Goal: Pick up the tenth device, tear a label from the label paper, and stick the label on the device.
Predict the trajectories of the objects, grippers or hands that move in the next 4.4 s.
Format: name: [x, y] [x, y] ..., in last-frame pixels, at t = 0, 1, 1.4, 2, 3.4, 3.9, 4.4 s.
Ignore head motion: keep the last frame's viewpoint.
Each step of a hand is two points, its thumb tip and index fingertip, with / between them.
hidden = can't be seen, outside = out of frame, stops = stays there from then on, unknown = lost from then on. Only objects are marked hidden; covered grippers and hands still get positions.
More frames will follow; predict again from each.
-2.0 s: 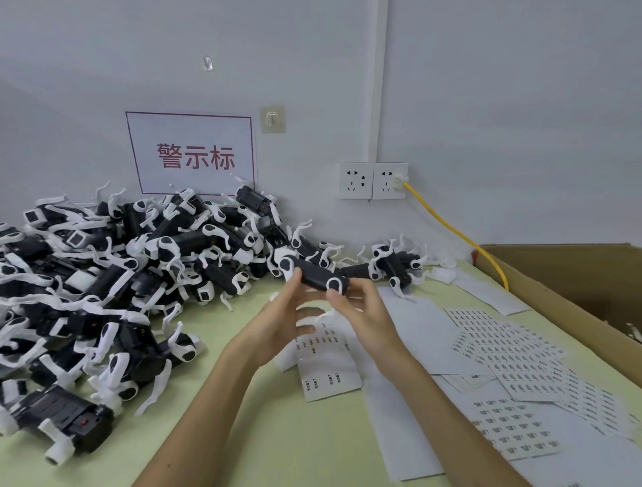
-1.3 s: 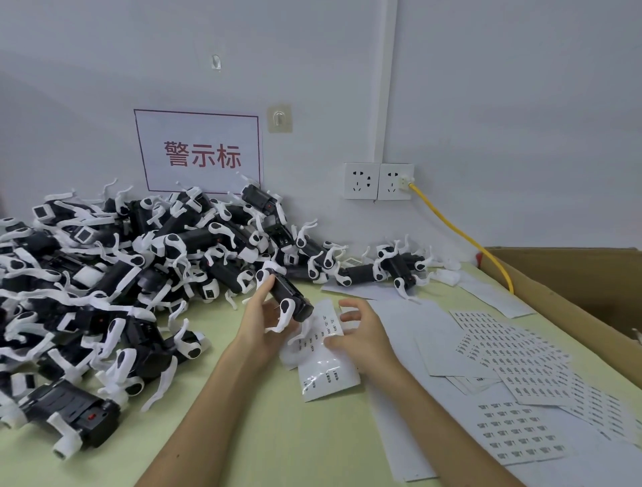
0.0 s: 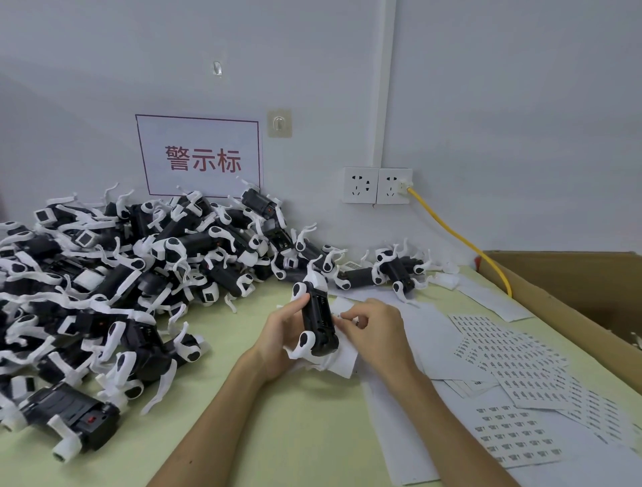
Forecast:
black and white robot dog device: [318, 319] [318, 318] [315, 316] [320, 320] [310, 300] [307, 297] [305, 297]
white label sheet: [339, 339] [337, 347] [337, 335] [341, 334] [326, 333] [323, 338] [323, 338]
left hand: [310, 293]/[339, 321] [311, 293]/[335, 324] [308, 289]/[332, 317] [310, 292]/[337, 311] [295, 274]/[324, 287] [291, 271]/[328, 285] [288, 269]/[327, 283]
right hand: [334, 317]/[338, 319] [349, 318]/[343, 326] [360, 309]/[351, 314] [355, 313]/[350, 322] [346, 303]/[344, 303] stops

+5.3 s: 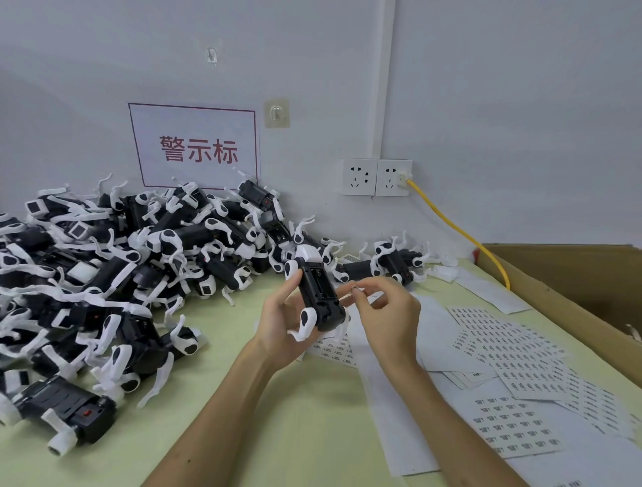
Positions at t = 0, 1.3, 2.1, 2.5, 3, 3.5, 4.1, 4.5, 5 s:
black and white robot dog device: [319, 294] [301, 262] [306, 261] [308, 261] [304, 263] [303, 265] [302, 267] [297, 272] [288, 277]
left hand: [305, 266]/[342, 282] [304, 264]/[316, 278] [319, 266]/[334, 286] [322, 266]/[343, 281] [321, 270]/[329, 282] [319, 271]/[322, 277] [319, 273]/[319, 283] [311, 278]/[298, 288] [303, 285]/[293, 295]
right hand: [356, 292]/[346, 287] [323, 304]/[307, 278] [327, 301]/[312, 274] [332, 298]/[317, 270] [330, 296]/[314, 273] [330, 296]/[313, 274] [329, 298]/[312, 277] [326, 301]/[307, 282] [321, 304]/[300, 289]

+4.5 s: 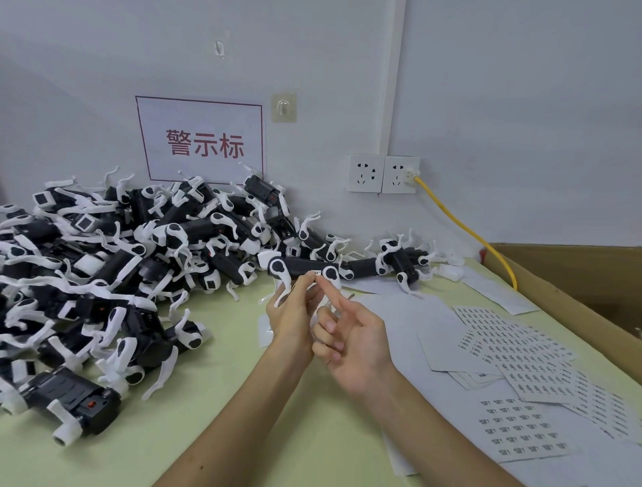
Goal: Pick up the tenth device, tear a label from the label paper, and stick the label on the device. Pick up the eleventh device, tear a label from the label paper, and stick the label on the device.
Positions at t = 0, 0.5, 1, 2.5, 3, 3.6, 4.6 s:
black and white robot dog device: [302, 268] [293, 273] [292, 270] [467, 260] hidden hidden hidden
black and white robot dog device: [228, 266] [228, 266] [228, 266] [228, 266] [228, 266] [230, 266] [347, 283]
left hand: [316, 275]/[303, 284] [308, 281]/[297, 291] [312, 274]/[308, 281] [274, 290]/[281, 278] [253, 275]/[258, 273] [245, 276]/[259, 270] [309, 273]/[319, 271]
right hand: [331, 298]/[312, 278] [326, 301]/[305, 285] [356, 285]/[330, 275] [476, 258]/[458, 260] [467, 279]/[458, 271] [433, 282]/[425, 277] [346, 301]/[355, 260]

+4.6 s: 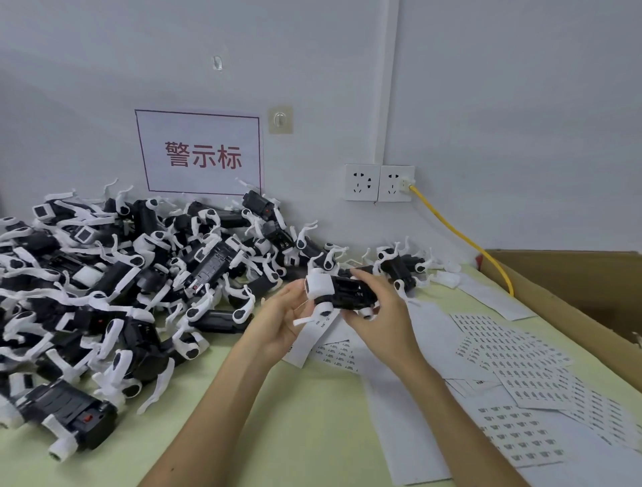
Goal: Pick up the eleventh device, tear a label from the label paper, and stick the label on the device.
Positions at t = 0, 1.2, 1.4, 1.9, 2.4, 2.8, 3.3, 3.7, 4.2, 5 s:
white label sheet: [311, 331] [311, 331] [311, 331] [311, 331] [311, 331] [307, 338] [305, 343] [314, 340] [314, 349] [317, 368]
black and white robot dog device: [343, 292] [339, 301] [355, 312] [349, 314] [324, 294] [286, 289] [284, 287] [292, 284] [305, 290] [314, 300]
left hand: [306, 282]/[316, 280] [348, 292]/[355, 304] [361, 309]/[368, 316] [344, 300]/[366, 300] [322, 279]/[346, 294] [285, 274]/[300, 289] [285, 275]/[304, 289] [287, 271]/[310, 283] [298, 272]/[320, 291] [309, 283]/[335, 306]
right hand: [344, 310]/[352, 268] [344, 292]/[346, 294] [354, 284]/[354, 295] [351, 289]/[347, 289] [355, 293]/[343, 286] [312, 353]/[317, 336] [311, 350]/[324, 314] [326, 331]/[329, 309] [327, 325]/[328, 323] [330, 339]/[327, 343]

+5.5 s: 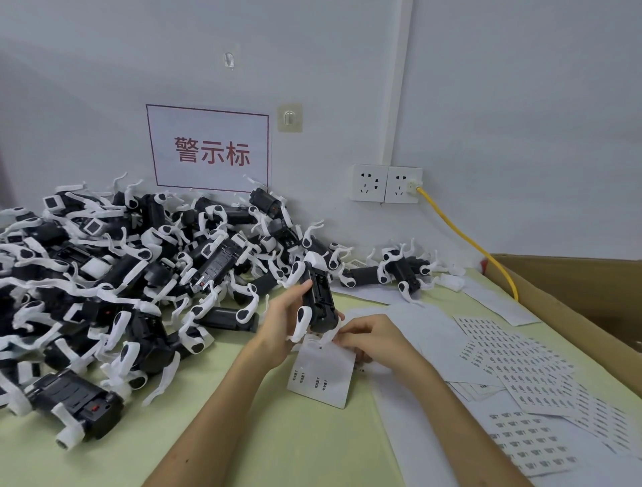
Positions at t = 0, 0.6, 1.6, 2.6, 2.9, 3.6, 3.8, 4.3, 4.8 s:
white label sheet: [324, 365] [325, 367] [332, 348] stops
black and white robot dog device: [319, 297] [320, 299] [298, 278] [305, 271] [337, 290] [369, 320] [374, 322] [379, 332] [376, 332]
left hand: [311, 280]/[333, 300] [312, 282]/[332, 304] [289, 259]/[324, 274] [295, 257]/[326, 267] [337, 283]/[347, 285] [375, 327]/[381, 310] [379, 335]/[387, 301] [381, 345]/[393, 326] [378, 345]/[383, 332]
right hand: [335, 341]/[332, 341] [348, 326]/[346, 331] [343, 297]/[346, 311] [342, 304]/[340, 308] [355, 295]/[345, 295] [372, 289]/[358, 281] [373, 283]/[357, 271] [368, 287]/[362, 281] [361, 294]/[364, 289]

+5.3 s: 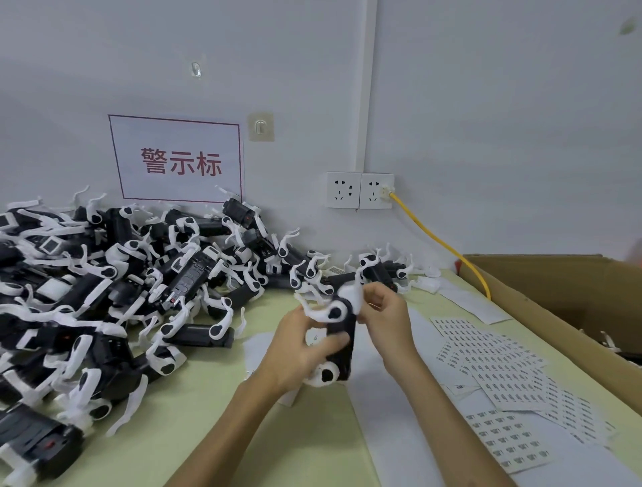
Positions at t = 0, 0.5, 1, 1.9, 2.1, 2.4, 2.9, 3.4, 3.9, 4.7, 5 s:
black and white robot dog device: [340, 336] [325, 318] [294, 293] [297, 297] [300, 298] [299, 295] [324, 310] [280, 294] [281, 278] stops
left hand: [346, 332]/[353, 325] [326, 310]/[330, 325] [280, 279]/[316, 287] [284, 280]/[311, 291] [288, 283]/[319, 292] [287, 283]/[323, 287] [316, 298]/[340, 294] [283, 286]/[286, 290] [283, 280]/[291, 286] [300, 283]/[317, 300] [304, 285]/[320, 302]
right hand: [349, 303]/[351, 303] [332, 320]/[343, 325] [336, 298]/[334, 298] [331, 310]/[334, 313] [326, 306]/[337, 297] [335, 304]/[334, 302] [342, 302]/[341, 302] [343, 288]/[343, 288] [305, 317]/[287, 293] [305, 317]/[292, 288] [305, 318]/[292, 287]

